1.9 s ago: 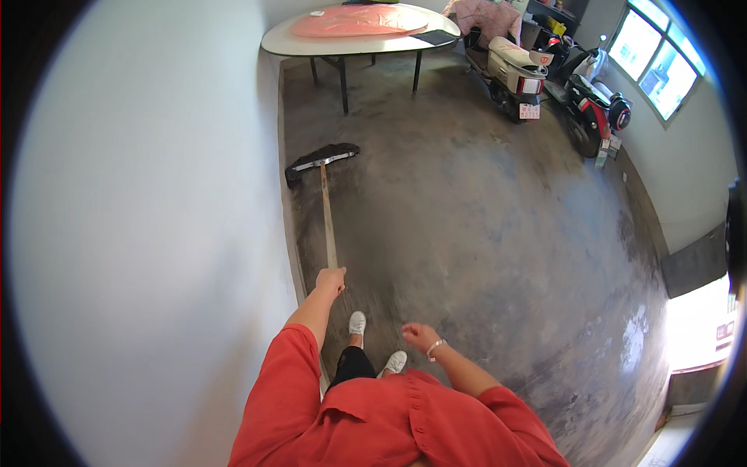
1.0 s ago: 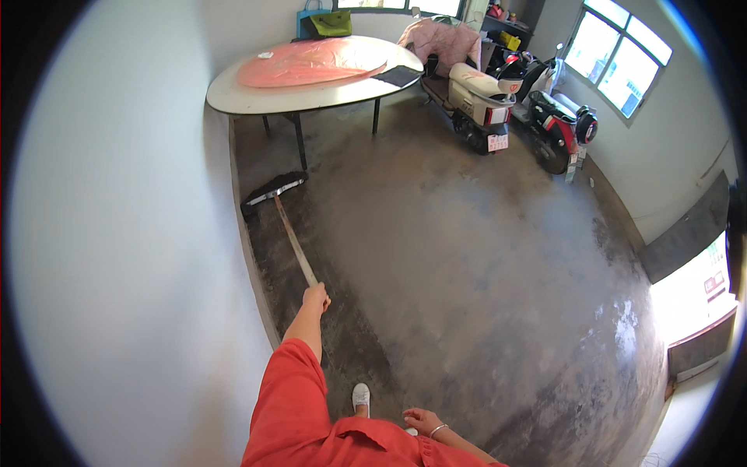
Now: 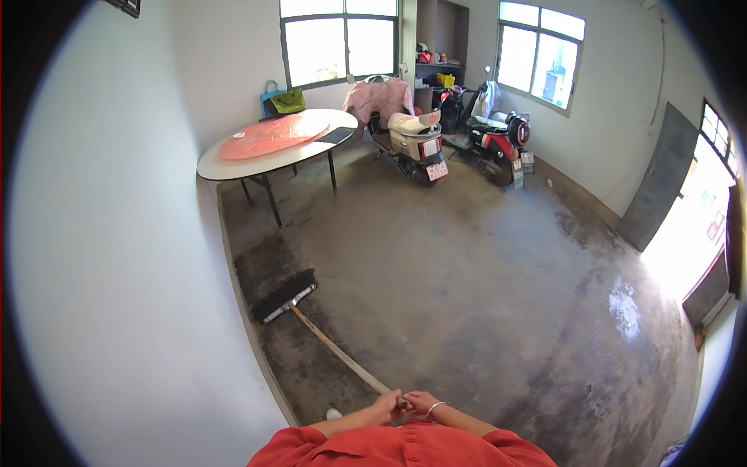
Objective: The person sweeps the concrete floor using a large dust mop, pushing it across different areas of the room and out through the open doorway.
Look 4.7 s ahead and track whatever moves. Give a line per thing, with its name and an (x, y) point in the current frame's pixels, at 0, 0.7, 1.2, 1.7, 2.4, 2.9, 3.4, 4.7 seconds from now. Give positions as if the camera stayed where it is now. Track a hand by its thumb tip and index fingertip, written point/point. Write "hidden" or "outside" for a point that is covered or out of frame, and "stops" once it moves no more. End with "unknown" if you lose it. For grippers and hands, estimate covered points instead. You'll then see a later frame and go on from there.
large dust mop with wooden handle: (292, 306) (318, 356) (386, 428) outside (487, 449) (496, 417) (444, 351) (360, 216)
left hand: (398, 390)/(405, 397) outside outside outside outside outside outside (351, 343)/(352, 347)
right hand: (403, 395)/(401, 401) (420, 447)/(427, 453) outside unknown

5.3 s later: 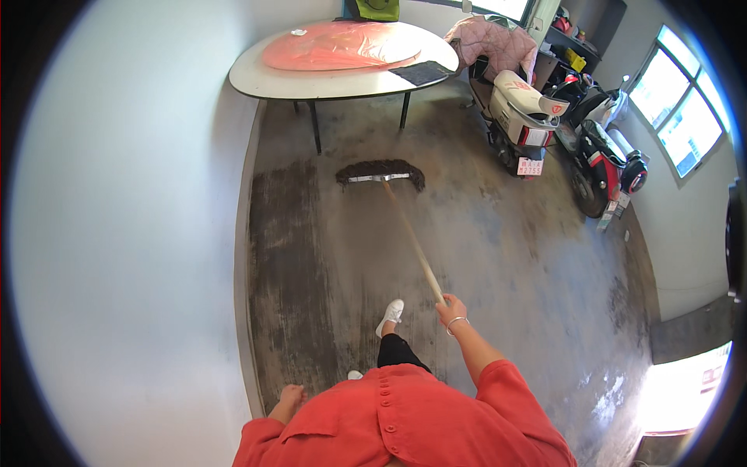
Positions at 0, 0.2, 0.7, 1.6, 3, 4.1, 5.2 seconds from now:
large dust mop with wooden handle: (383, 179) (380, 147) (375, 106) (339, 158) (367, 409) outside (514, 405)
left hand: (304, 385)/(305, 391) (294, 365)/(297, 370) (316, 306)/(317, 310) (308, 298)/(305, 299) (364, 430)/(368, 430) outside outside
right hand: (440, 306)/(444, 298) (428, 260)/(433, 253) (408, 185)/(414, 182) (351, 314)/(368, 292) outside unknown

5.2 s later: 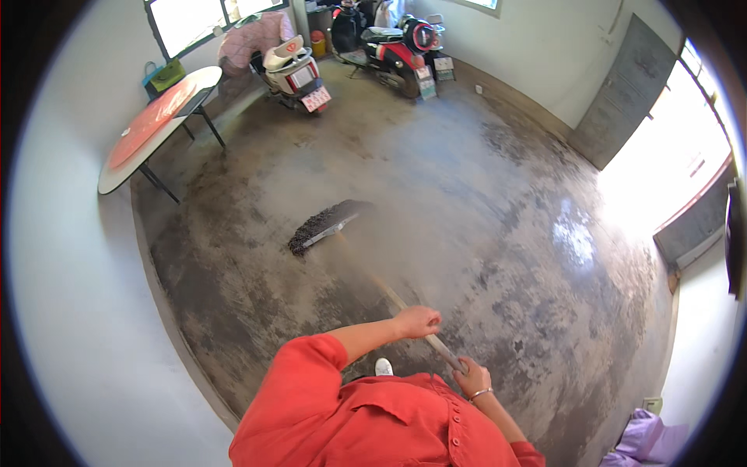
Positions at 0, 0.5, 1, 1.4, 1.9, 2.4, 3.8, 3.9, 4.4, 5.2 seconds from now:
large dust mop with wooden handle: (334, 230) (307, 159) (269, 132) (251, 113) (247, 94) (240, 82) (241, 79) (241, 79) (248, 85) (235, 79)
left hand: (435, 331)/(436, 322) (343, 24)/(332, 29) (242, 28)/(236, 15) (206, 24)/(217, 4) (221, 14)/(246, 4) (227, 69)/(227, 69) (214, 98)/(210, 93) (214, 99)/(210, 93) (213, 98)/(209, 92) (233, 104)/(235, 97)
right hand: (454, 375)/(461, 361) (396, 253)/(398, 243) (344, 184)/(349, 178) (311, 151)/(315, 148) (293, 125)/(298, 122) (278, 105)/(281, 103) (247, 82)/(247, 82) (245, 82)/(247, 82) (257, 88)/(260, 86) (264, 94)/(270, 95)

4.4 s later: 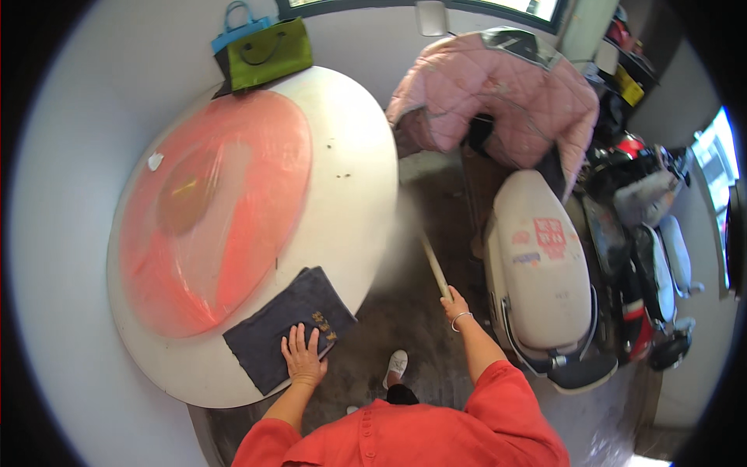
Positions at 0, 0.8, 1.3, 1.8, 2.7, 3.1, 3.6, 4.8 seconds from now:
large dust mop with wooden handle: (428, 251) (403, 332) (429, 438) outside outside outside outside outside
left hand: (324, 360)/(316, 332) (369, 434)/(379, 421) outside outside outside outside outside outside
right hand: (443, 299)/(451, 285) outside outside outside unknown

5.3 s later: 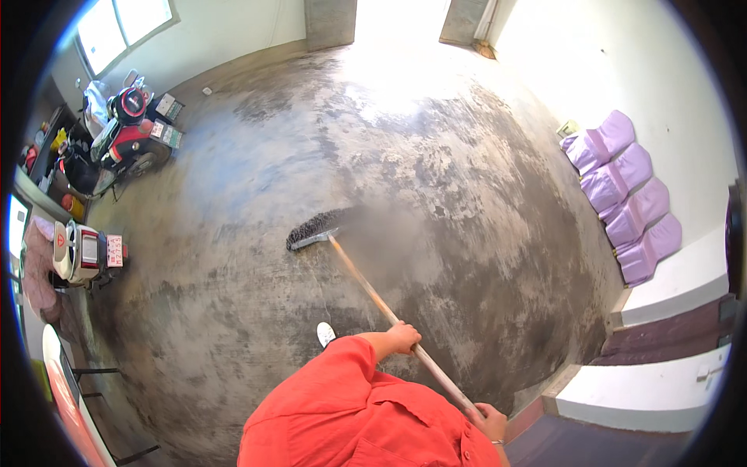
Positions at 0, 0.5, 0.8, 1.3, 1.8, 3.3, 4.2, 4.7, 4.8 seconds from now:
large dust mop with wooden handle: (328, 236) (282, 161) (280, 128) (286, 83) (277, 70) (254, 48) (220, 45) (202, 45) (198, 47)
left hand: (410, 355)/(413, 344) (362, 279)/(366, 265) (339, 247)/(338, 230) (273, 243)/(268, 248) (281, 184)/(279, 191) (291, 92)/(291, 96) (261, 81)/(263, 83) (257, 66)/(257, 69) (253, 72)/(253, 75)
right hand: (470, 411)/(478, 406) (375, 299)/(377, 286) (364, 229)/(366, 221) (353, 144)/(354, 140) (364, 108)/(365, 109) (346, 40)/(346, 40) (286, 35)/(286, 37) (252, 35)/(252, 36) (248, 35)/(248, 36)

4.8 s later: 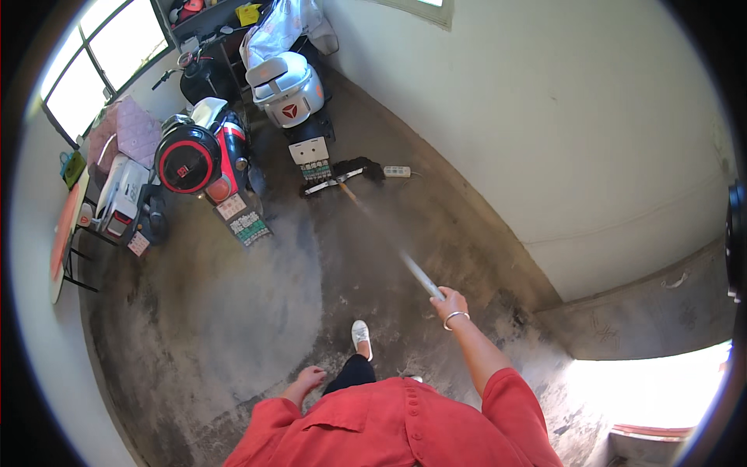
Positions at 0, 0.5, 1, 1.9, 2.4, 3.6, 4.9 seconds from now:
large dust mop with wooden handle: (338, 180) (342, 168) (352, 261) (288, 218) (309, 259) (219, 281) (260, 413)
left hand: (325, 371)/(324, 371) (372, 310)/(372, 298) (429, 387)/(435, 380) (382, 321)/(383, 314) (402, 361)/(407, 353) (320, 365)/(321, 357) outside
right hand: (432, 299)/(439, 290) (405, 320)/(414, 303) (478, 435)/(478, 426) (412, 354)/(415, 335) (455, 412)/(457, 391) (344, 404)/(348, 384) outside

